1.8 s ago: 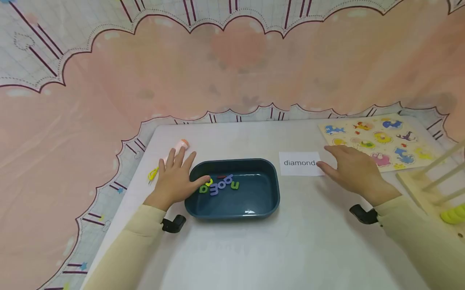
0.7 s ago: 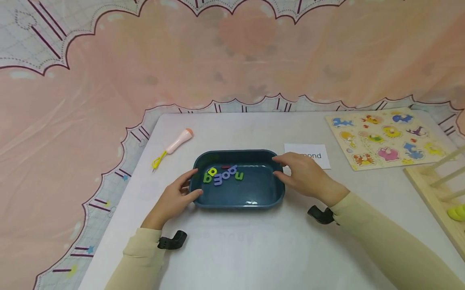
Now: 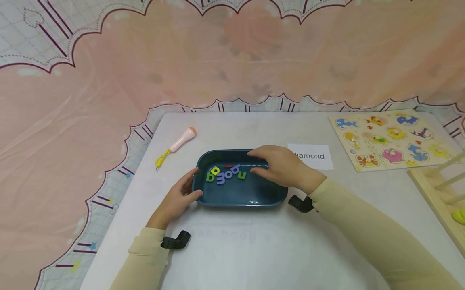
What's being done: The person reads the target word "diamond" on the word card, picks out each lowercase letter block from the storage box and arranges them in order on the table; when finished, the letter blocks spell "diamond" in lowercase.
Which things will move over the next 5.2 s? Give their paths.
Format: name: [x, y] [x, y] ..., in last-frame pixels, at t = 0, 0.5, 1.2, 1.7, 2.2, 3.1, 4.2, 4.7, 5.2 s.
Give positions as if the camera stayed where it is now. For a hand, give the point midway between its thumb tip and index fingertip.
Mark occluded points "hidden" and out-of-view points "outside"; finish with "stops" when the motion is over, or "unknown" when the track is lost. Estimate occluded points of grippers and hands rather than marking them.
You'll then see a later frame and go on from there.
green letter d block: [210, 177] [210, 177] [210, 177] [210, 177] [210, 179] [212, 183] [215, 171] [220, 163] [241, 156]
right hand: [245, 163] [226, 165] [211, 174] [205, 178] [205, 181] [205, 181] [206, 172] [214, 163] [235, 157]

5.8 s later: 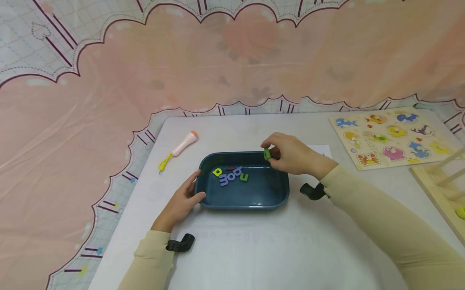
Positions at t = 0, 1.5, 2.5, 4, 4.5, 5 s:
green letter d block: [267, 154] [297, 165] [299, 172] [303, 171] [300, 166] [296, 168]
right hand: [261, 155] [291, 165] [294, 171] [298, 170] [296, 165] [292, 166]

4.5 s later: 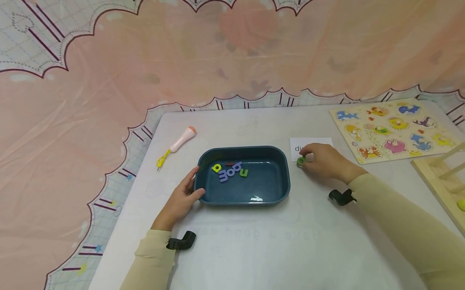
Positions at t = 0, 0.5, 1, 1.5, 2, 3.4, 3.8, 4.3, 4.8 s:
right hand: [296, 160] [292, 161] [292, 162] [297, 151] [284, 146] [226, 166] [224, 169] stops

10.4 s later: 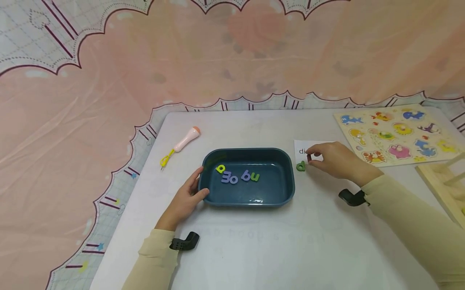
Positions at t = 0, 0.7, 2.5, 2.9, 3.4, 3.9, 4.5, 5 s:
right hand: [303, 159] [302, 165] [301, 165] [301, 165] [301, 160] [295, 142] [262, 153] [243, 159]

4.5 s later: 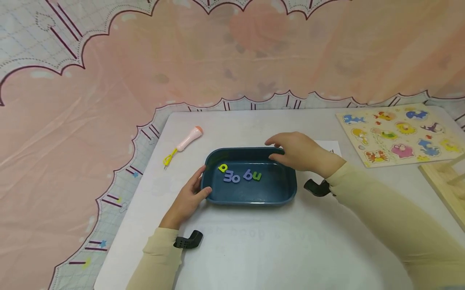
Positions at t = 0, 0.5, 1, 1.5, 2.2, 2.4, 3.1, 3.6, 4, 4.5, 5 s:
yellow letter a block: [222, 168] [222, 168] [222, 168] [222, 168] [221, 170] [221, 171] [222, 176] [221, 175] [221, 174] [221, 177] [222, 178]
right hand: [264, 152] [245, 159] [229, 166] [221, 171] [217, 174] [217, 175] stops

